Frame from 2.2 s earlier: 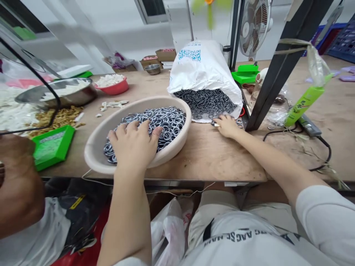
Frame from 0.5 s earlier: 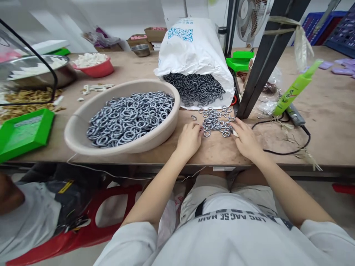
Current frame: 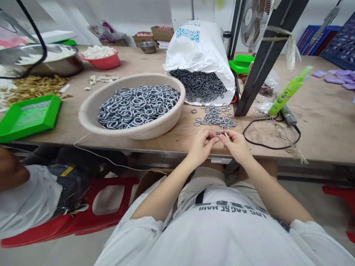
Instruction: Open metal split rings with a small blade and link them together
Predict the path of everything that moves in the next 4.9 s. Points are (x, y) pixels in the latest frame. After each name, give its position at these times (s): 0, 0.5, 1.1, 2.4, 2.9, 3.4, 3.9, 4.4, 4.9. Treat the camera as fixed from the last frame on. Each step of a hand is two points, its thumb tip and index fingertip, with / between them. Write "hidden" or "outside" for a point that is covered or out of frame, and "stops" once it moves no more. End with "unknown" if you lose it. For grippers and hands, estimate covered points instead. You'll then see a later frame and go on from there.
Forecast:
small blade with pale handle: (226, 135) (229, 147) (221, 150) (227, 136) (218, 141) (229, 126) (226, 129) (222, 136) (217, 141)
bunch of gray metal rings: (218, 134) (222, 145) (219, 145) (218, 137) (215, 137) (214, 140) (212, 135) (212, 145) (213, 140)
left hand: (218, 139)/(215, 140) (221, 139)/(220, 152) (218, 136)/(217, 150) (219, 132)/(218, 142) (215, 132)/(213, 144) (215, 135)/(214, 147) (213, 130)/(215, 135) (218, 134)/(215, 143) (215, 132)/(213, 142)
right hand: (220, 136)/(218, 134) (220, 148)/(220, 144) (218, 155)/(223, 161) (219, 135)/(219, 133) (215, 144)/(221, 149) (224, 127)/(228, 130) (220, 130)/(224, 136) (216, 136)/(217, 134) (214, 144)/(221, 150)

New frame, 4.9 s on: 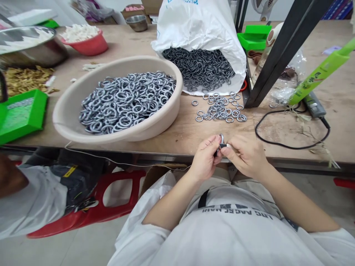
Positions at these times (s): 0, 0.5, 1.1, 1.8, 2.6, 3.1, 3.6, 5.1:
small blade with pale handle: (225, 146) (230, 121) (231, 134) (222, 145) (235, 114) (236, 136) (233, 134) (242, 123)
bunch of gray metal rings: (220, 145) (215, 147) (218, 147) (217, 148) (213, 148) (221, 143) (223, 150) (213, 143)
left hand: (222, 135)/(220, 146) (220, 141)/(222, 144) (222, 135)/(222, 148) (220, 135)/(219, 150) (216, 137)/(220, 134) (221, 134)/(222, 144) (225, 138)/(225, 152) (217, 129)/(220, 135)
right hand: (222, 150)/(231, 156) (228, 123)/(231, 121) (220, 139)/(221, 138) (221, 150)/(227, 155) (231, 116)/(236, 115) (221, 142)/(225, 135) (228, 138)/(227, 138) (234, 123)/(235, 127)

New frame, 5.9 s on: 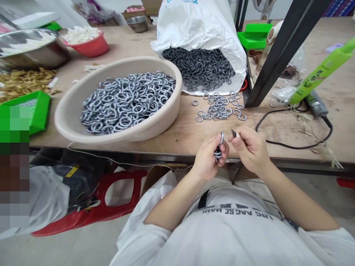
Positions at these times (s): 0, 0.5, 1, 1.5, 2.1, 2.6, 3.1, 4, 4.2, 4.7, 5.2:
small blade with pale handle: (235, 134) (228, 145) (243, 117) (234, 135) (225, 146) (239, 114) (237, 124) (235, 136) (241, 128) (231, 145) (234, 128)
bunch of gray metal rings: (219, 149) (221, 150) (213, 145) (220, 145) (219, 149) (217, 152) (213, 142) (221, 145) (223, 144) (223, 146) hidden
left hand: (223, 134)/(223, 150) (227, 141)/(224, 154) (216, 134)/(219, 134) (220, 133)/(221, 145) (222, 135)/(219, 148) (223, 140)/(224, 152) (216, 131)/(215, 135) (230, 138)/(230, 142) (229, 139)/(227, 147) (231, 145)/(230, 152) unknown
right hand: (229, 139)/(230, 145) (228, 143)/(236, 152) (240, 120)/(243, 122) (227, 135)/(227, 137) (223, 149)/(232, 156) (236, 118)/(240, 123) (231, 126)/(231, 134) (226, 135)/(226, 135) (232, 132)/(231, 138) (230, 146)/(243, 154) (235, 130)/(241, 140)

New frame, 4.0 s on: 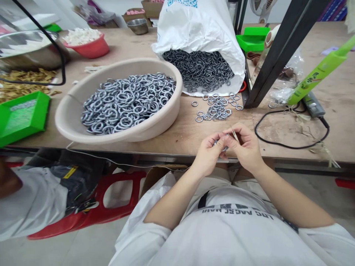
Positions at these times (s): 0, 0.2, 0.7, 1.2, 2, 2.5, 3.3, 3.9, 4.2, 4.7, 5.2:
small blade with pale handle: (235, 135) (240, 128) (230, 144) (233, 128) (230, 131) (236, 140) (221, 147) (207, 132) (198, 120) (211, 139) (207, 146)
bunch of gray metal rings: hidden hidden hidden hidden hidden (227, 138) (220, 143) (205, 150) (192, 146) (200, 136) (203, 147)
left hand: (229, 137)/(230, 142) (229, 139)/(227, 146) (230, 145)/(230, 151) unknown
right hand: (226, 134)/(225, 135) (231, 132)/(231, 138) (229, 146)/(243, 153) (234, 130)/(241, 140) (230, 133)/(237, 141) (222, 147)/(221, 139) (219, 152)/(230, 158) (198, 134)/(204, 137) (199, 121)/(200, 120) (201, 140)/(203, 135) (208, 149)/(215, 155)

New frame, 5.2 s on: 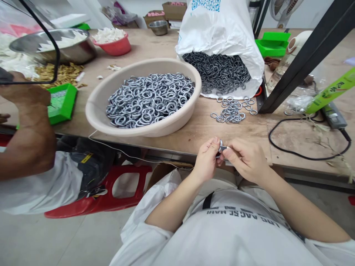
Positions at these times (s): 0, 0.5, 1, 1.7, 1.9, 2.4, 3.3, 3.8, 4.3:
small blade with pale handle: (224, 148) (230, 122) (216, 115) (236, 145) (237, 138) (225, 149) (227, 114) (239, 140) (234, 141)
bunch of gray metal rings: (220, 148) (216, 154) (199, 145) (227, 143) (223, 146) (221, 145) (202, 148) (230, 140) (226, 146)
left hand: (219, 137)/(220, 151) (217, 144)/(220, 160) (202, 135)/(205, 138) (225, 138)/(225, 149) (223, 136)/(223, 150) (221, 134)/(219, 149) (205, 133)/(211, 137) (232, 139)/(229, 146) (229, 134)/(226, 150)
right hand: (225, 150)/(230, 158) (227, 123)/(232, 131) (210, 118)/(214, 124) (228, 144)/(224, 140) (230, 144)/(228, 144) (222, 153)/(232, 160) (220, 118)/(221, 122) (231, 145)/(229, 137) (234, 142)/(233, 148)

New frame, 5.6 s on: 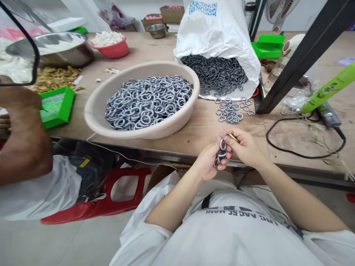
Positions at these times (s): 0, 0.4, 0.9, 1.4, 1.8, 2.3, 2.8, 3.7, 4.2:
small blade with pale handle: (232, 137) (233, 141) (231, 151) (242, 120) (223, 115) (238, 136) (237, 148) (232, 115) (240, 142)
bunch of gray metal rings: (221, 152) (226, 153) (228, 149) (222, 155) (208, 148) (227, 155) (234, 152) (212, 148) (231, 141)
left hand: (221, 135)/(227, 149) (229, 138)/(228, 153) (230, 137)/(227, 152) (224, 141)/(223, 156) (212, 138)/(217, 137) (232, 138)/(232, 152) (238, 137)/(234, 149) (216, 136)/(218, 141) (230, 136)/(230, 147)
right hand: (224, 137)/(225, 143) (227, 146)/(227, 144) (230, 155)/(239, 160) (235, 122)/(239, 128) (220, 118)/(222, 122) (231, 141)/(229, 142) (237, 153)/(244, 158) (229, 117)/(230, 117) (231, 140)/(231, 137)

